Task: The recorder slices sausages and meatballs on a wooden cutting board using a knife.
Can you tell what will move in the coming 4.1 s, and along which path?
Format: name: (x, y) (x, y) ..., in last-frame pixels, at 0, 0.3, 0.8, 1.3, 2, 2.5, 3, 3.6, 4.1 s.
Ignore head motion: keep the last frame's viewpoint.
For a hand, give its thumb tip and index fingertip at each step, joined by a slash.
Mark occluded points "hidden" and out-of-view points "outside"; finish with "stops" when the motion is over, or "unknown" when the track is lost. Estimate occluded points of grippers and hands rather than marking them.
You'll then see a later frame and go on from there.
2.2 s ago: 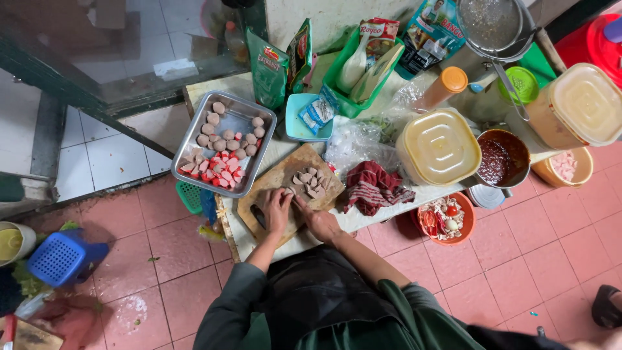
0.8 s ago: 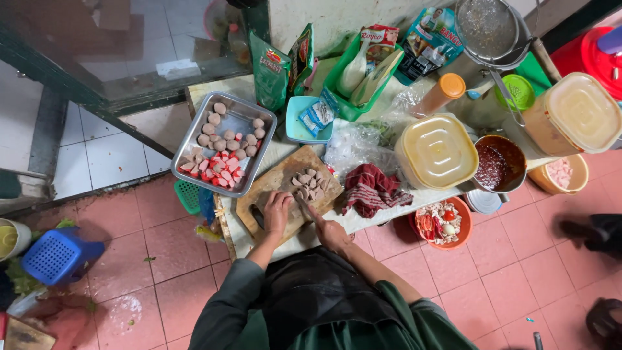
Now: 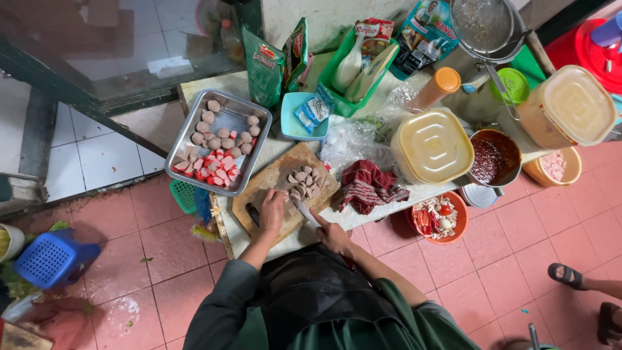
kitchen knife: (307, 214) (303, 221) (303, 203) (298, 205) (298, 207) (296, 199) (303, 197) (295, 200) (302, 198)
partly sliced meatball: (290, 196) (297, 184) (287, 194) (286, 196) (282, 195) hidden hidden hidden hidden
round grey meatball: (246, 149) (246, 149) (246, 149) (246, 149) (246, 149) (252, 132) (284, 191) stops
left hand: (285, 197)/(286, 194) (309, 191)/(303, 183) (286, 195)/(284, 191) (286, 196)/(284, 193) (282, 198)/(282, 196) (257, 144)/(258, 140) (289, 194)/(281, 185) (286, 195)/(280, 191) (288, 193)/(285, 188)
right hand: (318, 233)/(309, 208) (313, 234)/(301, 211) (314, 226)/(306, 200) (310, 224)/(301, 200) (310, 224)/(300, 200) (313, 218)/(303, 195) (313, 219)/(309, 194) (305, 216)/(295, 192) (313, 221)/(306, 197)

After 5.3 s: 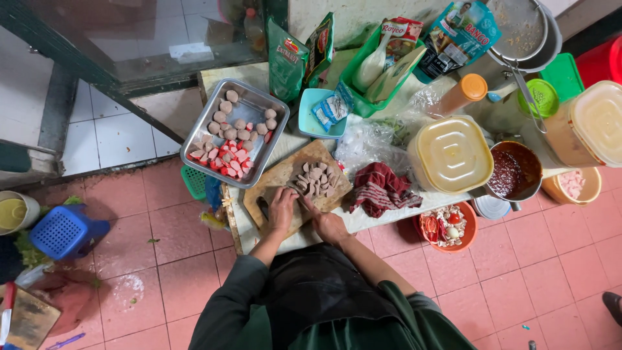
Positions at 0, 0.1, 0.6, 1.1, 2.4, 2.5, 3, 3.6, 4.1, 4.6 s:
kitchen knife: (304, 201) (309, 206) (306, 215) (307, 207) (316, 208) (312, 209) (310, 194) (305, 200) stops
round grey meatball: (294, 193) (295, 193) (304, 181) (293, 196) (291, 193) hidden hidden hidden hidden hidden
round grey meatball: (248, 145) (248, 145) (248, 145) (248, 145) (248, 145) (248, 145) (262, 152) (287, 190) (290, 193) (292, 194)
left hand: (296, 194)/(294, 192) (296, 193)/(293, 191) (302, 188)/(308, 180) (295, 198)/(293, 193) (286, 192)/(289, 190) (275, 173)/(277, 164) (274, 163)/(270, 153) (294, 194)/(288, 188) stops
right hand: (315, 220)/(309, 196) (320, 222)/(313, 199) (321, 231)/(310, 207) (320, 226)/(311, 200) (325, 229)/(318, 203) (322, 228)/(315, 202) (320, 215)/(316, 191) (314, 219)/(307, 195) (315, 222)/(307, 196) (320, 222)/(310, 199)

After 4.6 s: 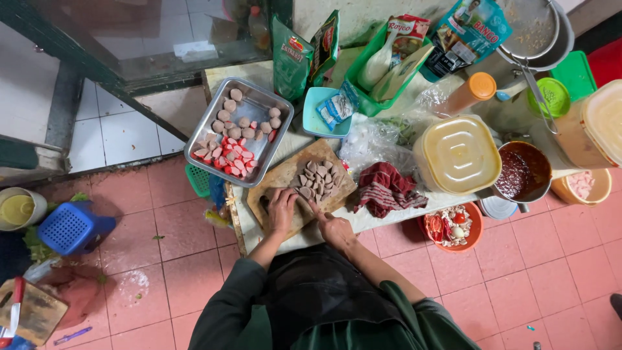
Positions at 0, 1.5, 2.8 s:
kitchen knife: (309, 204) (312, 221) (314, 219)
round grey meatball: (294, 194) (306, 185) (293, 200)
left hand: (295, 195)/(292, 190) (317, 198)/(311, 186) (293, 197)/(291, 195)
right hand: (322, 223)/(312, 199) (326, 239)/(314, 216) (325, 233)/(317, 208)

